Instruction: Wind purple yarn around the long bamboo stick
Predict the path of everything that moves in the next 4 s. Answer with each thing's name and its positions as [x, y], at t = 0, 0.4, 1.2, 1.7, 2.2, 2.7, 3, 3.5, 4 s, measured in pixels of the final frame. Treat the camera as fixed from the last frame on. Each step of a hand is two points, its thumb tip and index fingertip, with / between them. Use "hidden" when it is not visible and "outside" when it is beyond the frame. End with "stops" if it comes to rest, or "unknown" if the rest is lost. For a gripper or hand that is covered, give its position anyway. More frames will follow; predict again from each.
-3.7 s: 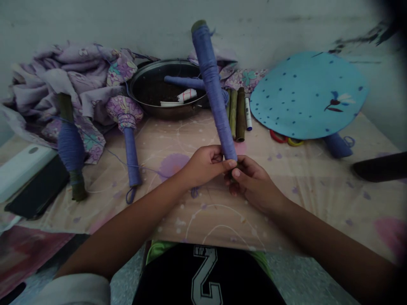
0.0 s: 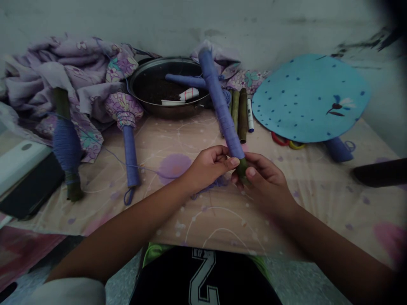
long bamboo stick wrapped in purple yarn: [223, 113] [219, 117] [217, 111] [232, 99] [222, 108] [226, 113] [223, 103] [210, 104] [226, 101]
loose purple yarn strand: [209, 186] [207, 187] [198, 192] [198, 191] [200, 188] [202, 188] [196, 193] stops
right hand: [247, 170]/[242, 156] [252, 167]/[245, 162] [244, 170]/[240, 167] [245, 166]/[235, 171] [244, 169]/[234, 169] [249, 167]/[233, 173] [235, 176]/[232, 169] [249, 165]/[237, 170] [246, 165]/[236, 168]

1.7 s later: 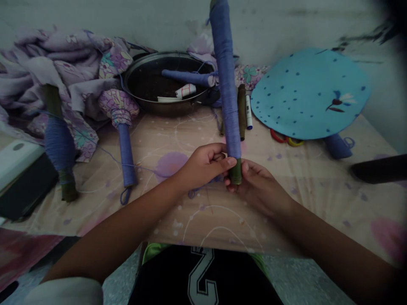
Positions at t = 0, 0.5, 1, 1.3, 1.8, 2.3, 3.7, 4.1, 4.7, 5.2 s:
long bamboo stick wrapped in purple yarn: [229, 95] [219, 105] [223, 110] [219, 99] [206, 100] [222, 97] [225, 109] [224, 114] [222, 111] [231, 91]
loose purple yarn strand: [195, 191] [197, 187] [199, 187] [194, 192] [194, 192] [195, 190] [174, 176] [174, 176] [171, 177] [168, 177]
left hand: [243, 162]/[238, 160] [239, 160]/[233, 160] [240, 160]/[235, 162] [239, 162]/[231, 160] [244, 166]/[237, 162] [242, 162]/[239, 159] [242, 167]/[236, 169] [243, 167]/[239, 165] [234, 156]/[228, 160] [239, 159]/[233, 162]
right hand: [243, 165]/[232, 169] [242, 167]/[232, 167] [246, 165]/[231, 171] [233, 174]/[230, 167] [246, 163]/[235, 168] [244, 163]/[233, 167] [242, 165]/[238, 171] [243, 162]/[238, 173] [241, 166]/[237, 163] [243, 168]/[235, 165]

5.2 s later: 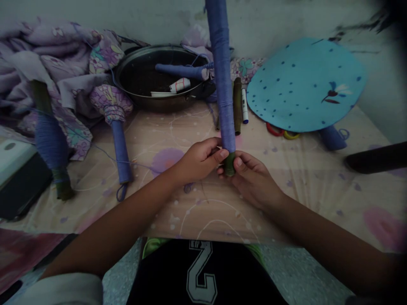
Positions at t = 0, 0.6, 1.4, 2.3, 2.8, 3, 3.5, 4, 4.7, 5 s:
long bamboo stick wrapped in purple yarn: [223, 83] [225, 93] [261, 81] [325, 69] [245, 105] [239, 100] [239, 97] [235, 99] [229, 109] [233, 85]
loose purple yarn strand: [163, 172] [166, 172] [188, 187] [210, 151] [193, 153] stops
left hand: [233, 152]/[228, 156] [232, 156]/[224, 162] [233, 159]/[223, 163] [204, 151]/[205, 142] [230, 174]/[246, 146] [236, 167]/[238, 143] [231, 157]/[231, 154] [234, 157]/[239, 153] [232, 156]/[228, 161] unknown
right hand: [237, 161]/[229, 158] [234, 162]/[230, 161] [260, 148]/[249, 160] [298, 133]/[284, 146] [253, 147]/[247, 156] [246, 149]/[240, 161] [237, 153]/[234, 158] [241, 152]/[234, 163] [247, 149]/[244, 162] [242, 154]/[243, 158]

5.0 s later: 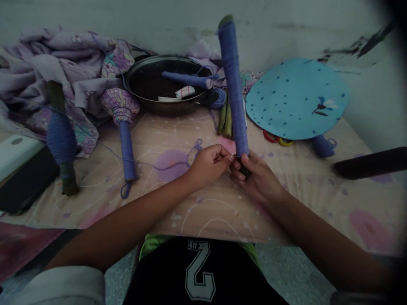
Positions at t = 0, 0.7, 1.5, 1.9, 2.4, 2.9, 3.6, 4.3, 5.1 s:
long bamboo stick wrapped in purple yarn: [235, 96] [234, 103] [217, 97] [211, 105] [227, 99] [228, 101] [220, 97] [210, 106] [228, 105]
loose purple yarn strand: [193, 153] [193, 152] [184, 162] [179, 163] [177, 163] [176, 163] [174, 165] stops
right hand: [242, 156]/[242, 160] [245, 159]/[238, 157] [233, 163]/[233, 148] [238, 157]/[232, 157] [243, 155]/[235, 157] [242, 157]/[233, 158] [239, 161]/[230, 160] [235, 163]/[231, 158] [237, 159]/[228, 161]

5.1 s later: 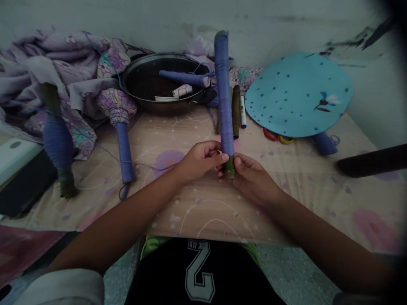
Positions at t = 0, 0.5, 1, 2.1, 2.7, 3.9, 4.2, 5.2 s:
long bamboo stick wrapped in purple yarn: [225, 103] [224, 105] [224, 102] [209, 104] [236, 100] [237, 99] [238, 102] [234, 102]
left hand: [234, 159]/[227, 157] [234, 161]/[222, 156] [227, 160]/[230, 159] [229, 160]/[230, 156] [227, 163]/[229, 158] [231, 161]/[231, 153] [228, 160]/[234, 154] [233, 161]/[233, 155]
right hand: [235, 159]/[226, 161] [226, 169]/[224, 163] [232, 168]/[225, 164] [235, 161]/[226, 163] [229, 171]/[222, 164] [226, 171]/[225, 160] [228, 168]/[227, 159] [239, 164]/[229, 159]

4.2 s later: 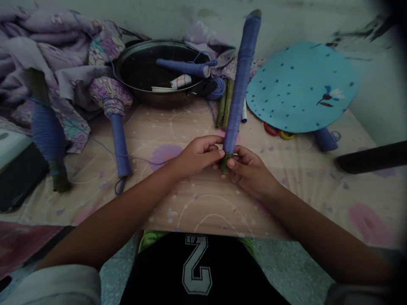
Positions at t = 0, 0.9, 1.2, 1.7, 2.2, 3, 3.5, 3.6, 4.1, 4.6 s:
long bamboo stick wrapped in purple yarn: [240, 93] [236, 93] [236, 92] [230, 101] [226, 100] [235, 99] [251, 100] [247, 99] [239, 105] [236, 104]
left hand: [227, 155]/[234, 148] [233, 156]/[232, 150] [234, 158]/[234, 151] [237, 159]/[233, 158] [232, 156]/[227, 151] [232, 158]/[223, 150] [233, 160]/[230, 141] [233, 159]/[229, 142] [234, 162]/[229, 144] [231, 161]/[233, 144]
right hand: [228, 162]/[226, 154] [239, 159]/[229, 154] [239, 161]/[230, 157] [236, 161]/[227, 161] [236, 161]/[230, 155] [229, 166]/[223, 156] [226, 169]/[225, 147] [225, 172]/[226, 148] [225, 169]/[222, 151] [231, 168]/[223, 148]

